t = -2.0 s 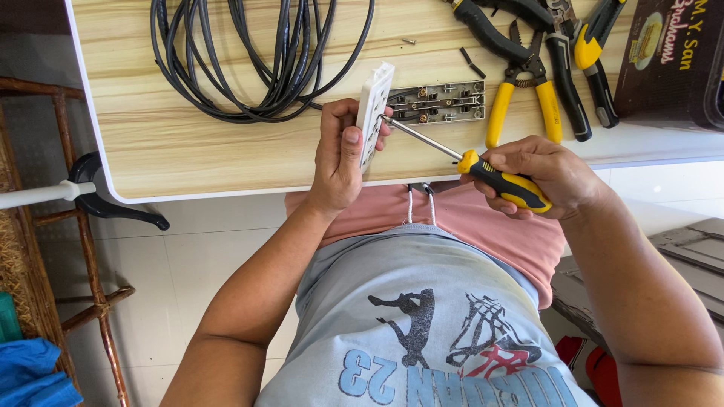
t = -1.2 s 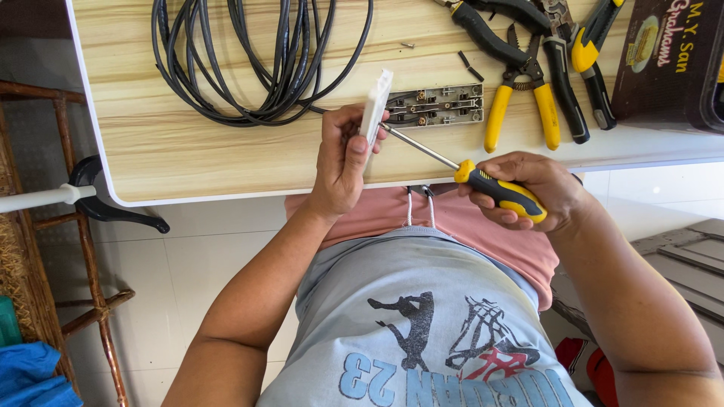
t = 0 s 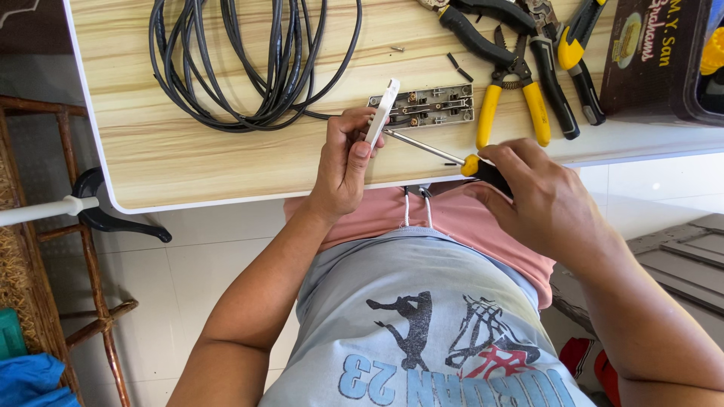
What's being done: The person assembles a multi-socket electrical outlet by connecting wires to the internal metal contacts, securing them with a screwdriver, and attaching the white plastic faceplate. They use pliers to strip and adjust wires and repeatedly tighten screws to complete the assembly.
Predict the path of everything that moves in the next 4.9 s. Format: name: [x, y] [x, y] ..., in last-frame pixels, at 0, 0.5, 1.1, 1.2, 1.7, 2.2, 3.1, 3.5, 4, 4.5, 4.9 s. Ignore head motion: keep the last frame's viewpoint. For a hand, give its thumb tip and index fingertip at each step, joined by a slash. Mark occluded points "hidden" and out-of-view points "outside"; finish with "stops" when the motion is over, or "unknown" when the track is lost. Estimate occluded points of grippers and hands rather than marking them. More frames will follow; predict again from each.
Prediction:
white plastic socket faceplate: [381, 116] [381, 117] [381, 115] [385, 120] [414, 128] [408, 121] [404, 116] [403, 114] [399, 115] stops
yellow and black screwdriver: [475, 167] [475, 166] [477, 164] [477, 169] [491, 167] stops
left hand: [365, 146]/[371, 124] [365, 145]/[371, 126] [373, 144]/[371, 116] [385, 152]/[372, 119] [422, 170]/[389, 124] [411, 160]/[383, 118] [408, 151]/[387, 110] [405, 149]/[385, 109] [402, 149]/[388, 112] stops
right hand: [474, 187]/[488, 156] [480, 185]/[491, 159] [485, 185]/[495, 160] [488, 185]/[489, 159] [493, 180]/[501, 155] [491, 181]/[499, 157] [487, 179]/[505, 159] [486, 180]/[502, 160] [485, 179]/[504, 162] [491, 179]/[507, 159] [491, 181]/[508, 159]

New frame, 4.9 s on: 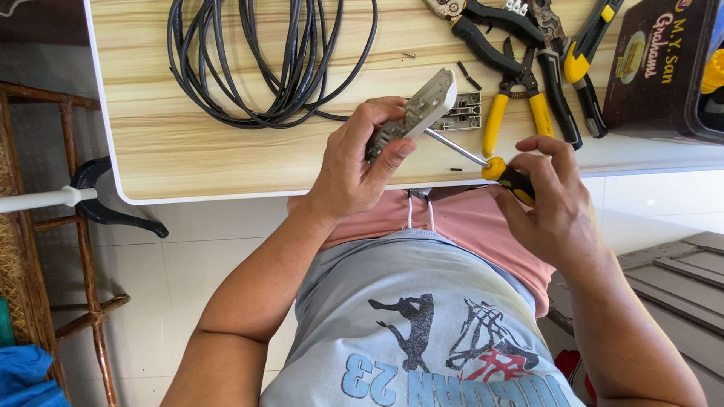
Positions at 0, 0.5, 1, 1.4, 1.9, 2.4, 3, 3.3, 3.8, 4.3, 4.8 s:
left hand: [413, 146]/[401, 113] [400, 136]/[392, 109] [405, 140]/[396, 113] [402, 139]/[395, 114] [400, 140]/[395, 115] [399, 138]/[392, 115] [397, 139]/[392, 121] [395, 139]/[388, 122] [396, 139]/[389, 118] stops

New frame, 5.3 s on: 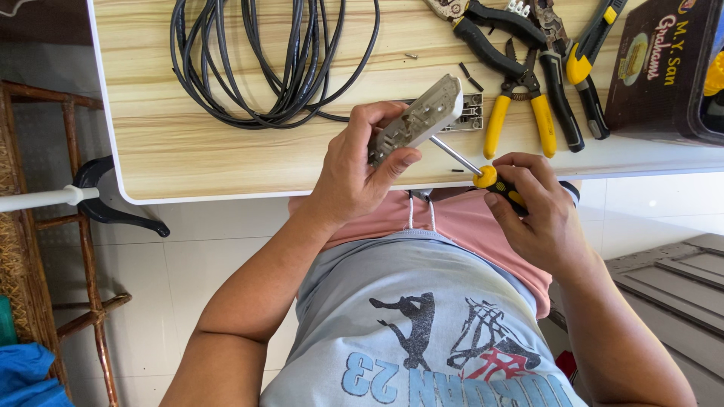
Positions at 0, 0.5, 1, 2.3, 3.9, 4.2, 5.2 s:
white plastic socket faceplate: [414, 122] [387, 161] [414, 167] [436, 48] [450, 14] [437, 37] [442, 39]
yellow and black screwdriver: [488, 177] [475, 201] [497, 205] [519, 10] hidden outside outside
left hand: [419, 158]/[397, 115] [392, 188]/[374, 147] [413, 201]/[405, 135] [439, 84]/[418, 18] [444, 57]/[442, 2] [433, 78]/[428, 26] [439, 79]/[429, 26]
right hand: [488, 196]/[495, 170] [493, 226]/[493, 191] [521, 233]/[519, 197] [491, 71]/[523, 25] unknown

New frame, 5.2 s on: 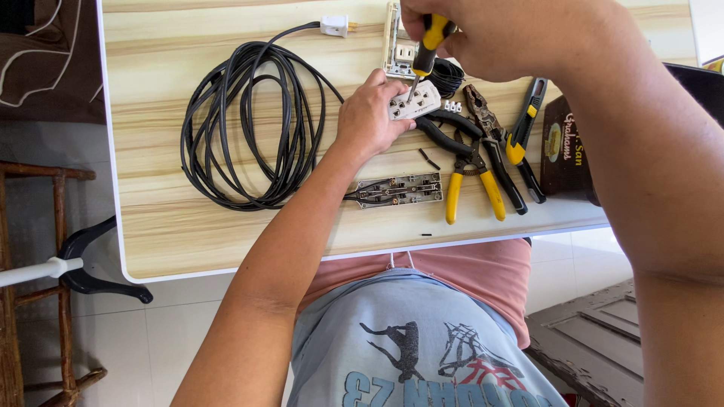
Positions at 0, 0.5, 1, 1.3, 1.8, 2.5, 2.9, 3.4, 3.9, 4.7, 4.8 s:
white plastic socket faceplate: [412, 102] [411, 100] [411, 101] [415, 90] [402, 153] [393, 144] [393, 127] [415, 120] [431, 113] [418, 113] [418, 113]
yellow and black screwdriver: [425, 57] [424, 58] [464, 52] [496, 121] [443, 140] [451, 139] stops
grey socket base with metal contacts: [398, 190] [398, 190] [398, 190] [398, 190] [398, 190] [398, 190] [398, 190] [398, 190] [414, 175] [425, 161] [422, 161]
left hand: [413, 132]/[401, 93] [412, 131]/[402, 93] [411, 130]/[401, 92] [414, 114]/[402, 74] [410, 177]/[387, 131] [385, 144]/[387, 128] [351, 111]/[372, 104] [359, 128]/[361, 124] [382, 162]/[369, 159] [389, 167]/[382, 145] [400, 189]/[395, 155]
right hand: [428, 50]/[425, 26] [426, 52]/[431, 28] [495, 37]/[510, 26] [550, 117]/[564, 106] [471, 165]/[481, 153] [414, 157]/[404, 142] [390, 147]/[384, 113] [424, 109]/[421, 107] [441, 102]/[439, 106] [435, 191]/[438, 182] [434, 189]/[437, 180]

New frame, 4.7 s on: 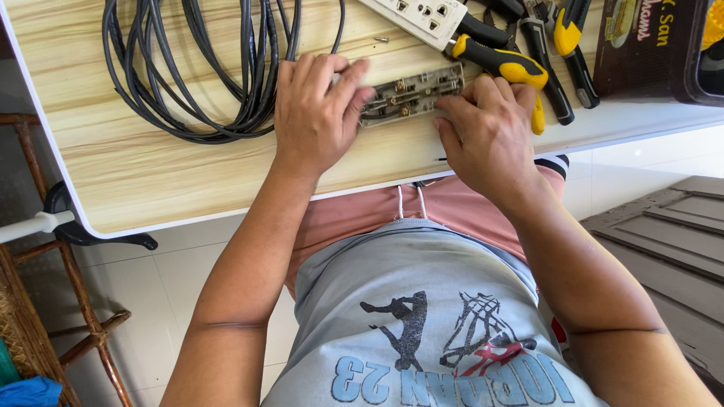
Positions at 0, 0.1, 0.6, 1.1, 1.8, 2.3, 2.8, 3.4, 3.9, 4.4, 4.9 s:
grey socket base with metal contacts: [411, 95] [410, 93] [399, 106] [394, 108] [413, 96] [449, 91] [447, 101] [424, 111] [428, 110] [422, 112] [414, 116]
left hand: [379, 95]/[367, 65] [393, 124]/[384, 78] [390, 138]/[388, 66] [390, 139]/[393, 90] [399, 117]/[416, 104] [423, 99]/[409, 108] [422, 114]/[417, 110] [410, 129]/[407, 121] [408, 125]/[407, 114] [411, 127]/[409, 120] [405, 133]/[408, 123]
right hand: [437, 123]/[441, 111] [435, 121]/[440, 108] [437, 117]/[438, 111] [438, 116]/[439, 111] [433, 114]/[432, 111] [440, 117]/[441, 111] [437, 122]/[437, 117] [427, 133]/[424, 125] [429, 134]/[424, 125] [430, 133]/[425, 124] [424, 131]/[424, 126]

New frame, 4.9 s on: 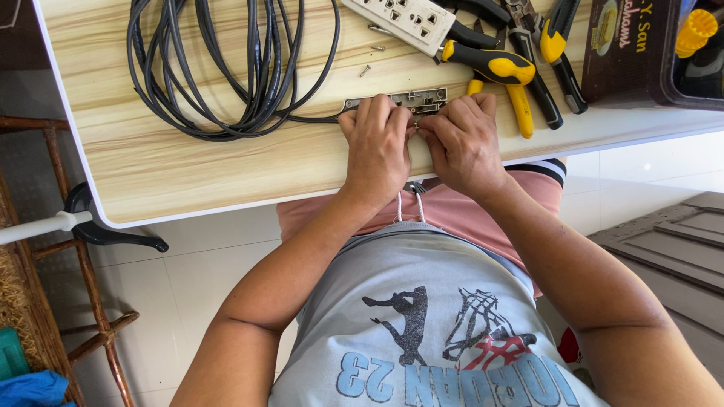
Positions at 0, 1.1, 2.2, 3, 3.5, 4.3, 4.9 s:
grey socket base with metal contacts: [404, 106] [368, 113] [372, 114] [384, 112] [393, 110] [395, 111] [403, 108]
left hand: [404, 133]/[407, 123] [380, 137]/[353, 63] [381, 141]/[349, 62] [384, 140]/[354, 62] [383, 140]/[357, 65] [386, 139]/[351, 82] [387, 138]/[402, 114]
right hand: [422, 130]/[422, 126] [391, 107]/[388, 109] [399, 103]/[390, 99] [410, 72]/[402, 71] [447, 79]/[442, 74] [416, 38]/[412, 36] [429, 124]/[428, 115]

